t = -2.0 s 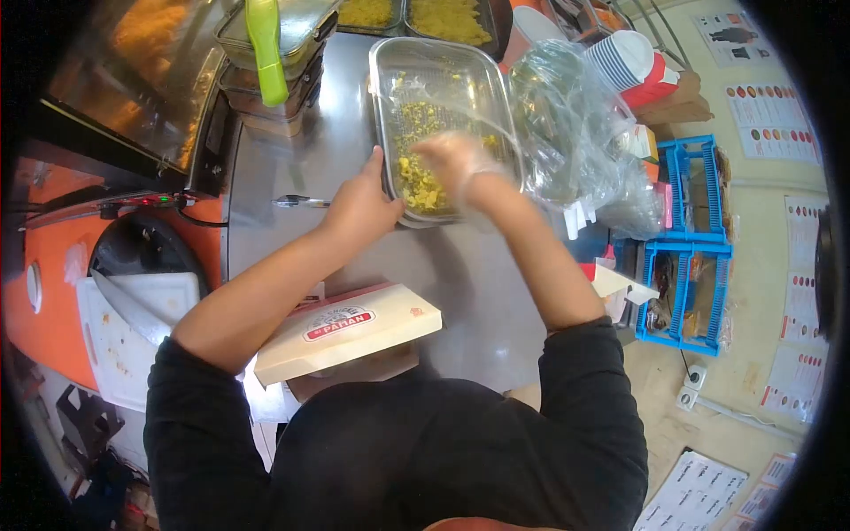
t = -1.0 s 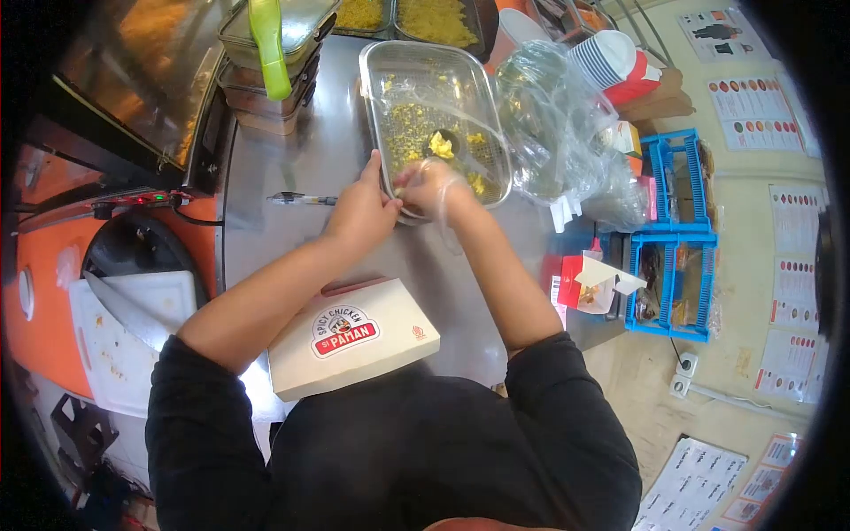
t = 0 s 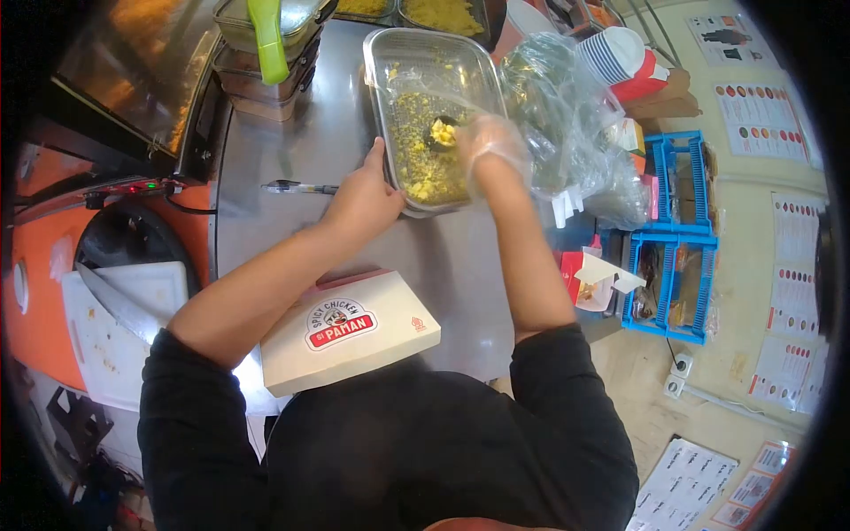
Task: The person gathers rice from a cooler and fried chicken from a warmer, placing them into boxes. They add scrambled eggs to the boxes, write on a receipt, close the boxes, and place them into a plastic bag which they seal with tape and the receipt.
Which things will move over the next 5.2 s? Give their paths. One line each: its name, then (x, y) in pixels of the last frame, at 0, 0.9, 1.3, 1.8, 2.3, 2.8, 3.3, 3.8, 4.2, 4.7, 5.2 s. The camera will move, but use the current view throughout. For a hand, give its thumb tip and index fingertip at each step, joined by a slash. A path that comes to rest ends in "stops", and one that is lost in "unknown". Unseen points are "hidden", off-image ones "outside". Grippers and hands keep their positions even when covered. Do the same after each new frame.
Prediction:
black measuring scoop: (442, 134) (467, 138) (409, 177) (466, 158) (417, 174) (473, 205) (312, 376) (302, 388) (308, 393) (485, 378) (552, 210)
cream and red takeout box: (349, 332) (349, 332) (349, 332) (349, 332) (349, 332) (349, 332) (335, 345) (337, 306) (340, 302) (356, 323) (356, 323)
scrambled egg portion: hidden hidden hidden hidden (414, 172) (468, 193) (316, 350) (306, 370) (302, 365) (302, 365) hidden
left hand: (397, 195)/(371, 147) (399, 181)/(385, 169) (399, 184)/(386, 171) (389, 184)/(378, 166) (403, 184)/(392, 166) (226, 342)/(233, 341) (263, 412)/(257, 370) (282, 397)/(262, 370) (292, 391)/(276, 366) (216, 350)/(198, 293) (374, 28)/(374, 49)
right hand: (457, 142)/(462, 134) (463, 146)/(475, 135) (412, 193)/(405, 158) (462, 162)/(454, 152) (420, 186)/(413, 152) (486, 214)/(467, 170) (324, 391)/(292, 377) (322, 389)/(284, 393) (329, 394)/(292, 399) (515, 409)/(481, 335) (572, 230)/(548, 183)

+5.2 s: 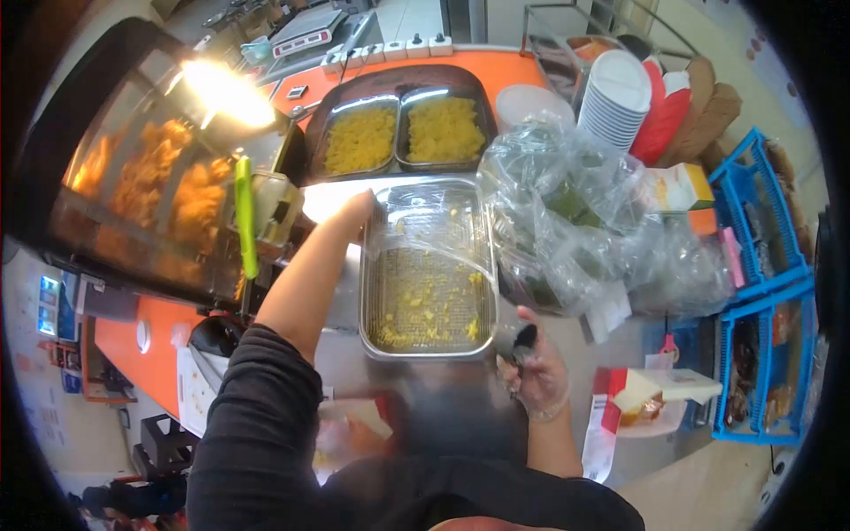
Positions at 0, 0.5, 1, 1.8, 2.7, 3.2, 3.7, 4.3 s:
steel tray with egg scraps: (429, 267) (429, 267) (429, 267) (429, 267) (420, 266) (421, 309) (476, 363) (559, 405)
black measuring scoop: (518, 341) (532, 320) (530, 319) (524, 320) (486, 289) (488, 325) (532, 310) (648, 366)
glass container of scrambled eggs: (360, 138) (371, 129) (369, 126) (363, 126) (357, 147) (359, 163) (362, 172) (394, 221)
black mesh food cover: (401, 117) (401, 117) (409, 106) (415, 100) stops
left hand: (364, 187)/(375, 202) (357, 142)/(371, 136) (359, 140)/(369, 137) (353, 150)/(360, 152) (370, 149)/(373, 151) (371, 172)/(372, 173) (376, 185)/(376, 192) (424, 259)/(435, 258)
right hand: (532, 364)/(519, 309) (550, 336)/(538, 296) (546, 333)/(536, 296) (542, 333)/(525, 300) (476, 303)/(483, 296) (459, 332)/(462, 322) (529, 343)/(537, 322) (638, 394)/(649, 353)

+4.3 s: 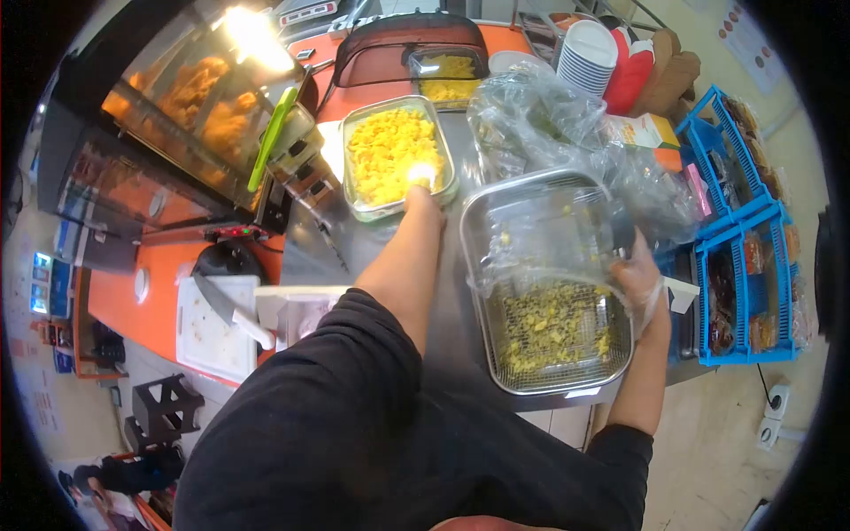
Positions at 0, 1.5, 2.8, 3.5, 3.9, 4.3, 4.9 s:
steel tray with egg scraps: (549, 281) (164, 313) stops
black measuring scoop: (622, 239) (395, 259) (465, 176) (459, 170) (367, 260) (338, 354) (345, 323)
cream and red takeout box: (300, 316) (300, 316) (300, 316) (300, 316) (300, 316) (327, 337) (331, 338)
glass container of scrambled eggs: (394, 155) (277, 198) (420, 152) (407, 167) stops
scrambled egg portion: hidden hidden hidden hidden (348, 283) (313, 368) (323, 367)
left hand: (424, 173)/(432, 177) (150, 337)/(155, 335) (418, 207)/(412, 196) (326, 224)/(321, 221) (281, 380)/(278, 371) (300, 377)/(296, 362) (297, 379)/(297, 362)
right hand: (618, 264)/(621, 229) (349, 325)/(353, 312) (487, 188)/(485, 170) (451, 178)/(451, 159) (336, 292)/(303, 249) (325, 370)/(299, 356) (320, 359)/(315, 303)

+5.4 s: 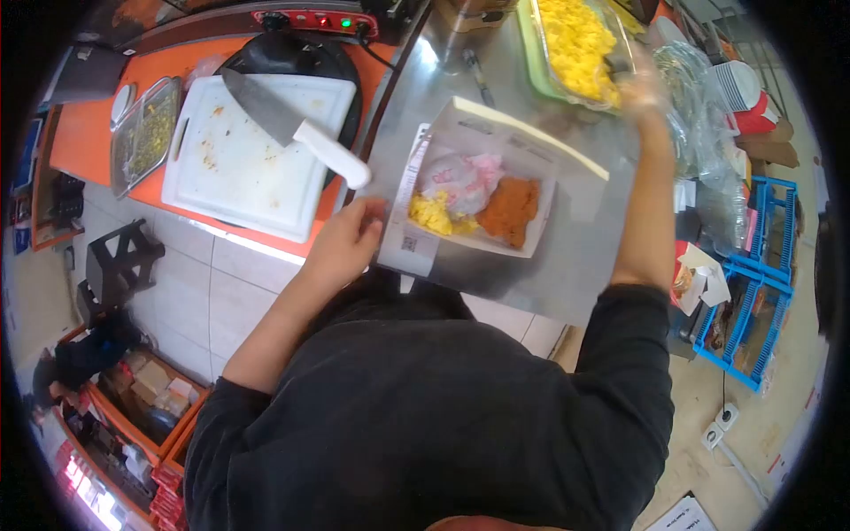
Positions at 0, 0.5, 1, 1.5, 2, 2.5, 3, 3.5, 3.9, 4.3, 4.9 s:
flat fried chicken piece: (509, 210) (509, 210) (499, 218) (520, 198) (180, 226) hidden hidden hidden (162, 93) (266, 90) (266, 84)
left hand: (375, 224)/(378, 205) (422, 227)/(410, 193) (420, 225)/(409, 187) (350, 267)/(361, 241) (233, 344)/(230, 327) (230, 417)/(223, 399) (189, 428)/(185, 418) (168, 390)/(164, 378) (133, 323)/(132, 310) (82, 188)/(83, 174) unknown
right hand: (626, 65)/(634, 55) (458, 183)/(479, 175) (474, 167)/(475, 169) (519, 205)/(543, 191) (212, 211)/(226, 73) unknown

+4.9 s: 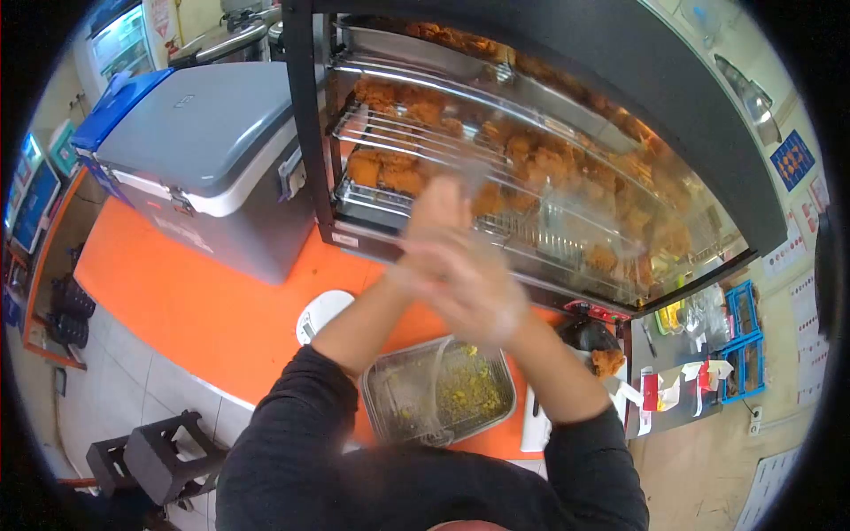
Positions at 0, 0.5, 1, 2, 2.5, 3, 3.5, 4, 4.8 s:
flat fried chicken piece: (607, 362) (607, 362) (607, 362) (607, 362) (701, 355) (719, 376) (624, 362) (584, 384) (584, 384)
reddish fried chicken piece: hidden (423, 99) (388, 122) (666, 387) stops
warmer's sliding glass door: (545, 192) (601, 192) (601, 211) (489, 175) (489, 175) (489, 175) (489, 175) (489, 175) hidden
left hand: (465, 203)/(458, 182) (520, 229)/(523, 216) (518, 217)/(519, 219) (401, 500)/(389, 494) (440, 522)/(429, 518) outside/(418, 530) (405, 513)/(397, 509) (510, 398)/(499, 391) (685, 273)/(689, 246)
right hand: (427, 273)/(425, 235) (416, 90)/(441, 88) (415, 118)/(409, 124) (655, 368)/(655, 357) (707, 373)/(699, 350) (725, 390)/(722, 374) (637, 380)/(634, 364) (643, 401)/(641, 390) outside

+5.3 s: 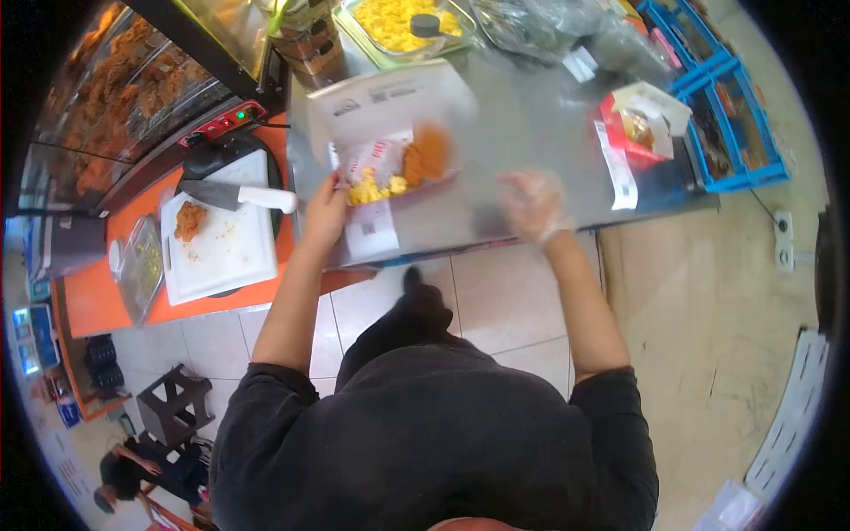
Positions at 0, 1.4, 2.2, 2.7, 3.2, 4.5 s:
cream and red takeout box: (392, 153) (506, 114) stops
small packet of greens: hidden hidden hidden (529, 76) (473, 139) hidden
left hand: (350, 185)/(346, 172) (446, 212)/(432, 176) (450, 212)/(433, 176) (450, 213)/(433, 175) (448, 215)/(438, 173) (511, 84)/(467, 39)
right hand: (509, 203)/(503, 183) outside outside (547, 33)/(542, 23) (715, 133)/(719, 130) (489, 47)/(492, 16)

